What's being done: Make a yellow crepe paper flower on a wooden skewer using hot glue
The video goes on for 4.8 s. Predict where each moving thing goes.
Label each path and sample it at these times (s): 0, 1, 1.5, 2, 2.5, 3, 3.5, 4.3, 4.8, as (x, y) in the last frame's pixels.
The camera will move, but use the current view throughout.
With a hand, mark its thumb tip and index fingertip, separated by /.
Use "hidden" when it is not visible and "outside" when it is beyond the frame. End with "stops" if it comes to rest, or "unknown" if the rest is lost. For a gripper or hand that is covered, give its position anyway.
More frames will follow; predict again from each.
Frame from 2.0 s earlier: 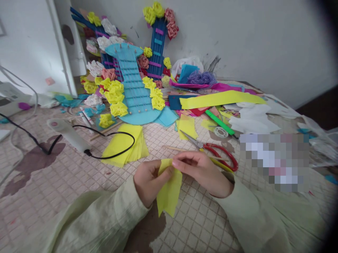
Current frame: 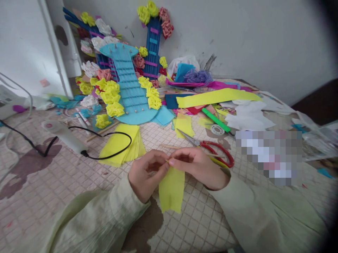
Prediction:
yellow crepe paper piece: (172, 187) (175, 190) (174, 192) (174, 188) (176, 179) (176, 180) (172, 172) (158, 168) (157, 171)
left hand: (170, 164)/(169, 161) (173, 168)/(169, 160) (173, 168)/(169, 159) (170, 165)/(168, 158) (170, 163)/(167, 157) (174, 170)/(173, 167) (167, 166)/(169, 162) (157, 148)/(156, 151) (159, 151)/(156, 144)
right hand: (170, 162)/(169, 164) (170, 162)/(170, 168) (170, 163)/(169, 168) (170, 162)/(173, 168) (175, 155)/(176, 159) (173, 157)/(174, 159) (173, 157)/(172, 157) (181, 122)/(180, 135) (166, 141)/(168, 142)

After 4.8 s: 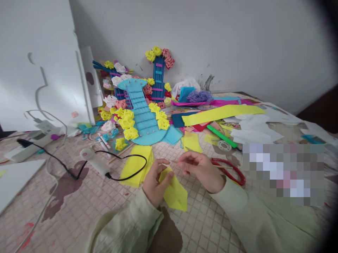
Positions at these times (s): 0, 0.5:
left hand: (173, 172)/(170, 165) (176, 178)/(180, 175)
right hand: (179, 164)/(181, 163) (176, 177)/(180, 173)

